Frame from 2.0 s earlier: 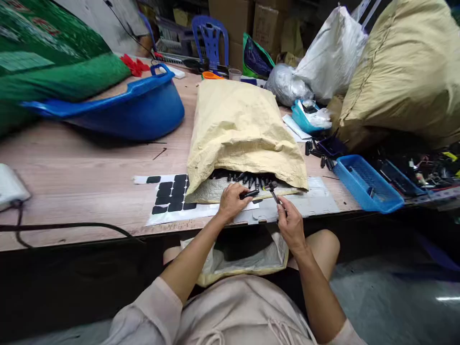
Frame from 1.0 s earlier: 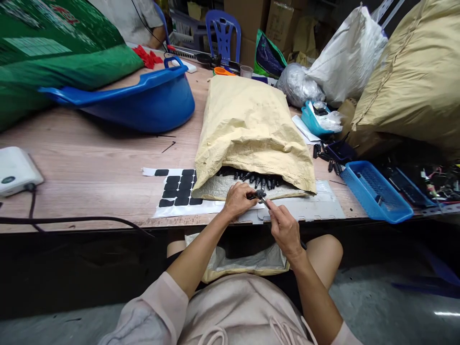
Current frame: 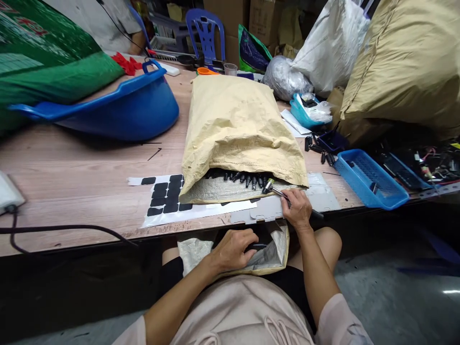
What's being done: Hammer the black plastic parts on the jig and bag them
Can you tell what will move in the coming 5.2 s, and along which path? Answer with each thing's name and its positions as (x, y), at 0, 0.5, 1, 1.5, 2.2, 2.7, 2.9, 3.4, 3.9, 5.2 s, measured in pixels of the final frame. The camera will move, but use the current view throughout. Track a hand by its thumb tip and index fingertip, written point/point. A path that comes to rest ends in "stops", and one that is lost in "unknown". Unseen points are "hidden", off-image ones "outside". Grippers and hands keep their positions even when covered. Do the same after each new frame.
small mallet: (284, 196) (282, 195) (282, 195) (283, 195) (263, 201) (268, 197) (281, 197) stops
black plastic part: hidden hidden (222, 178) (245, 192) (245, 194) (247, 193) (247, 192) (261, 229) hidden hidden
left hand: (252, 250)/(257, 246) (237, 194)/(238, 195) (224, 183)/(221, 183) (247, 195)/(246, 192) (248, 196)/(248, 193) (247, 196)/(247, 193) (247, 196)/(247, 193) (259, 230)/(260, 229) (254, 242)/(252, 243) unknown
right hand: (283, 196)/(280, 192) (282, 196)/(279, 193) (282, 195)/(279, 193) (283, 195)/(280, 193) (267, 205)/(259, 194) (270, 201)/(263, 190) (282, 199)/(276, 192) (280, 200)/(277, 196) stops

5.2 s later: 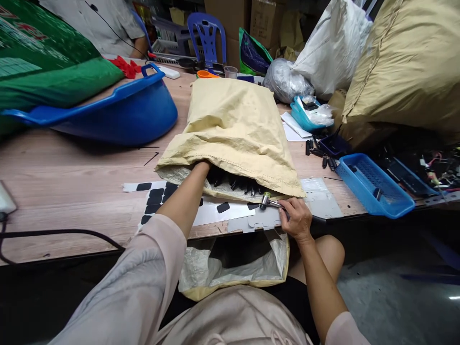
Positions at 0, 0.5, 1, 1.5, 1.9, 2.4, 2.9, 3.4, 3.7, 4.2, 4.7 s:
small mallet: (280, 206) (281, 205) (282, 204) (282, 205) (284, 204) (282, 218) (270, 225) (265, 225) (271, 221) (284, 204) (283, 205)
black plastic part: hidden hidden hidden (245, 194) (250, 206) (250, 208) (249, 211) (248, 211) (250, 210) (250, 215) (256, 259)
right hand: (281, 208)/(278, 202) (281, 207)/(278, 202) (281, 206)/(279, 201) (282, 204)/(280, 201) (282, 204)/(280, 201) (281, 219)/(277, 207) (274, 229)/(266, 215) (269, 228)/(262, 214) (273, 225)/(265, 212) (283, 206)/(279, 199) (282, 205)/(280, 200)

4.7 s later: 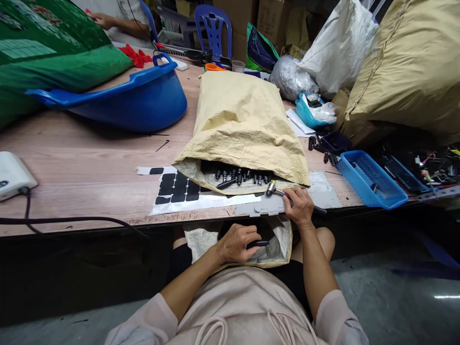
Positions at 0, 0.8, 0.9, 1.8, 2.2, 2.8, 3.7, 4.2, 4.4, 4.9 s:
small mallet: (285, 196) (285, 195) (285, 195) (275, 209) (270, 210) (293, 192) stops
black plastic part: hidden (228, 184) (238, 186) (257, 197) (256, 198) (259, 200) hidden hidden hidden hidden
black plastic part: hidden hidden hidden hidden hidden hidden hidden (237, 178) (236, 185) (265, 199)
left hand: (257, 244)/(258, 241) (228, 187)/(226, 185) (239, 191)/(237, 188) (260, 202)/(258, 198) (261, 200)/(257, 198) (259, 204)/(258, 200) (256, 243)/(257, 241) (242, 181)/(235, 183) (238, 190)/(232, 192) (262, 203)/(261, 199)
right hand: (285, 196)/(282, 191) (285, 195)/(283, 192) (285, 195)/(283, 192) (278, 212)/(271, 200) (271, 212)/(265, 201) (293, 192)/(290, 189) stops

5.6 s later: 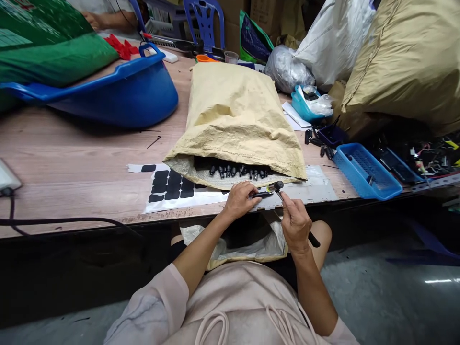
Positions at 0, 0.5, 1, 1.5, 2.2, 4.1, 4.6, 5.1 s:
small mallet: (287, 204) (278, 205) (295, 187) (292, 187) stops
black plastic part: (262, 195) (257, 195) (261, 195) (261, 195) (257, 236) hidden hidden hidden
left hand: (258, 198)/(256, 195) (259, 198)/(256, 196) (257, 201)/(257, 195) (259, 199)/(257, 195) (254, 240)/(255, 236) unknown
right hand: (285, 203)/(279, 193) (277, 205)/(269, 194) (291, 186)/(288, 182) (289, 186)/(286, 181) stops

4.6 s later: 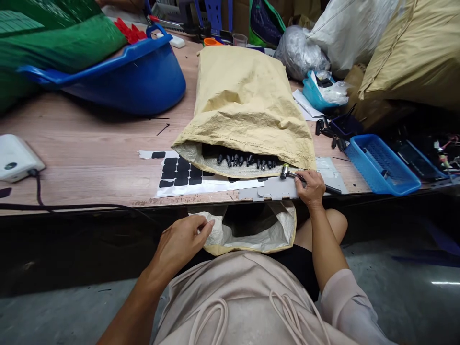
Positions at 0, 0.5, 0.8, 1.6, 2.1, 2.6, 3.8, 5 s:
small mallet: (301, 178) (299, 179) (300, 178) (300, 182) (291, 190) (281, 193) (298, 181) (302, 178)
left hand: (211, 220)/(203, 234) (243, 139)/(246, 123) (251, 148)/(248, 141) (261, 184)/(259, 180) (262, 185)/(261, 182) (263, 186)/(263, 183) (254, 230)/(258, 224) (260, 181)/(262, 178)
right hand: (297, 177)/(295, 173) (296, 178)/(293, 174) (295, 178)/(293, 174) (296, 179)/(292, 176) (288, 190)/(282, 180) (278, 191)/(271, 183) (291, 180)/(288, 177) (297, 177)/(295, 176)

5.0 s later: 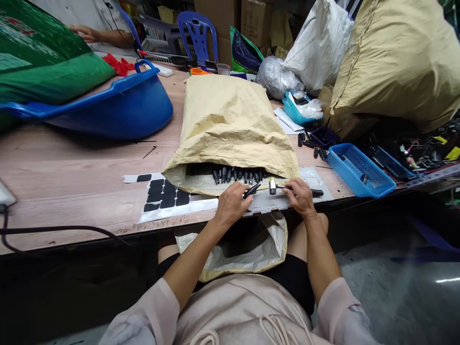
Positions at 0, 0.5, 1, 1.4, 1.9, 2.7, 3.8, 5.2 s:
small mallet: (290, 189) (286, 201) (285, 201) (287, 192) (292, 189) (291, 189) (291, 193) (289, 187)
black plastic part: (251, 191) (259, 193) (259, 194) (261, 193) (272, 224) hidden hidden hidden
black plastic part: hidden hidden hidden hidden hidden hidden (258, 194) (269, 225)
left hand: (249, 196)/(250, 192) (259, 196)/(260, 193) (259, 197)/(260, 193) (262, 198)/(260, 194) (267, 225)/(267, 220) (216, 174)/(212, 176) (259, 196)/(259, 193) (271, 227)/(270, 222)
right hand: (285, 188)/(283, 187) (282, 198)/(277, 192) (279, 199)/(274, 191) (282, 191)/(278, 185) (286, 188)/(284, 186) (285, 188)/(284, 185) (287, 192)/(280, 185) (283, 186)/(281, 183)

